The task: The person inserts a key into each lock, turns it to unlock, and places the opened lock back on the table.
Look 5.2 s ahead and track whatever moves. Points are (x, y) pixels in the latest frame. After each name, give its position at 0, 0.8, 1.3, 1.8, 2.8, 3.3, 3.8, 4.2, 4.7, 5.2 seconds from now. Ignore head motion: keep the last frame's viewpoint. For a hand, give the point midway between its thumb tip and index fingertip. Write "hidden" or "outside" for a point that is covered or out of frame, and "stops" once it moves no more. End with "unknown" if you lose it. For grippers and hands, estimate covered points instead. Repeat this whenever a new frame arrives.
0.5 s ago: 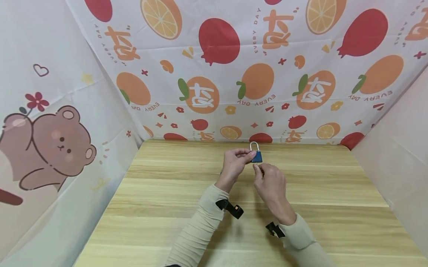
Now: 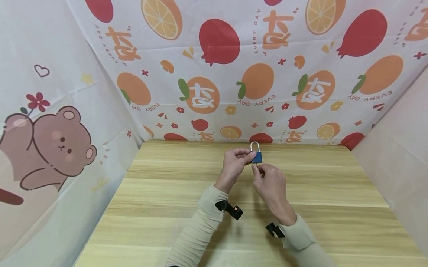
larger blue padlock: (256, 156) (256, 156) (255, 157) (254, 157) (255, 157) (255, 158) (254, 160) (254, 162) stops
right hand: (243, 171) (245, 167) (251, 155) (248, 155) (248, 157) (249, 157) (248, 161) (247, 162) stops

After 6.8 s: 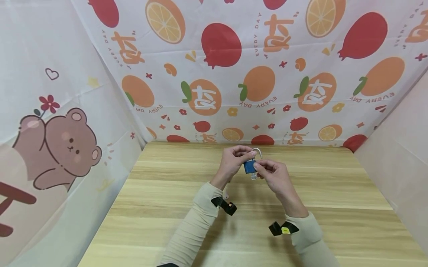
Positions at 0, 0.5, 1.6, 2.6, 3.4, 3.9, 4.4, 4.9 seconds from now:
larger blue padlock: (251, 165) (250, 165) (252, 163) (250, 170) (249, 175) stops
silver key: (254, 177) (253, 175) (254, 172) (251, 178) (249, 183) stops
left hand: (243, 152) (242, 151) (240, 162) (239, 173) (237, 176) stops
right hand: (244, 164) (244, 163) (245, 163) (243, 171) (241, 177) stops

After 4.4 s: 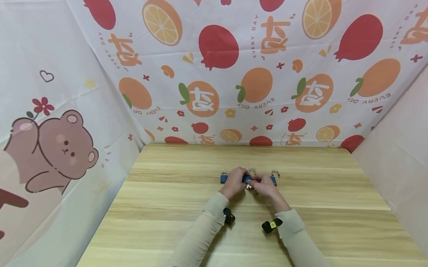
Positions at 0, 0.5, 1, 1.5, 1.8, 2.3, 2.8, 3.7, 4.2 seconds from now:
left hand: (236, 181) (236, 181) (236, 181) (236, 181) (236, 181) (235, 181) (236, 178) (242, 170) (226, 175)
right hand: (238, 181) (239, 182) (239, 182) (239, 182) (239, 182) (240, 181) (242, 178) (251, 160) (251, 160)

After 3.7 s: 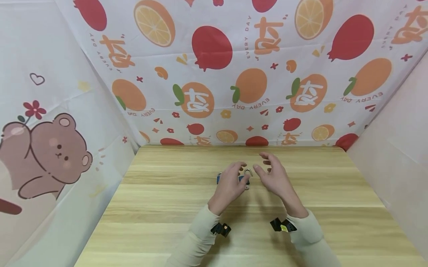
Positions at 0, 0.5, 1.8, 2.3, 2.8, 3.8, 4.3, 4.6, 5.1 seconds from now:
left hand: (238, 171) (221, 176) (205, 196) (208, 198) (209, 198) (205, 199) stops
right hand: (247, 160) (247, 160) (258, 158) (261, 161) (261, 163) stops

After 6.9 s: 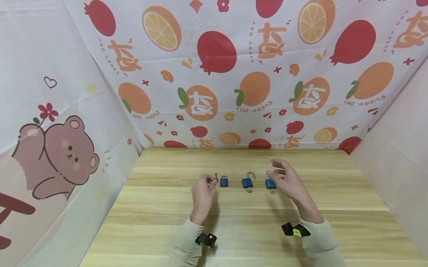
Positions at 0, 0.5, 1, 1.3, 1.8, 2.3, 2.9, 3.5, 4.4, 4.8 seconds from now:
small silver key: (216, 178) (224, 173) (229, 172) (232, 172) (236, 171) (239, 172) (240, 171) (242, 170) (249, 167) (251, 166)
left hand: (205, 181) (212, 177) (217, 175) (220, 174) (224, 174) (227, 175) (228, 175) (228, 173) (215, 173) (213, 174)
right hand: (259, 166) (253, 166) (245, 168) (239, 169) (233, 171) (230, 173) (229, 173) (231, 171) (238, 169) (241, 169)

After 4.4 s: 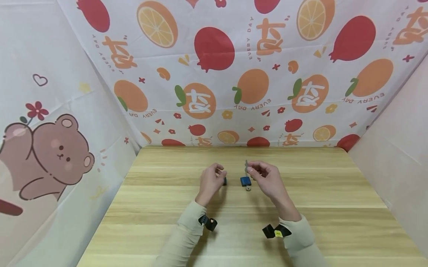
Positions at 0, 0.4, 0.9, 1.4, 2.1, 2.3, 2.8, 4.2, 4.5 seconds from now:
small blue padlock: (225, 181) (225, 181) (225, 181) (225, 180) (225, 179) (224, 180) (223, 180) (226, 162) (228, 161)
small silver key: (247, 166) (249, 165) (255, 166) (260, 166) (264, 167) (265, 166) (266, 166) (258, 167) (256, 169)
left hand: (214, 171) (211, 173) (211, 174) (211, 180) (213, 180) (212, 180) (211, 181) (216, 160) (217, 159)
right hand: (236, 168) (239, 168) (244, 167) (250, 167) (254, 168) (254, 167) (256, 167) (248, 170) (246, 171)

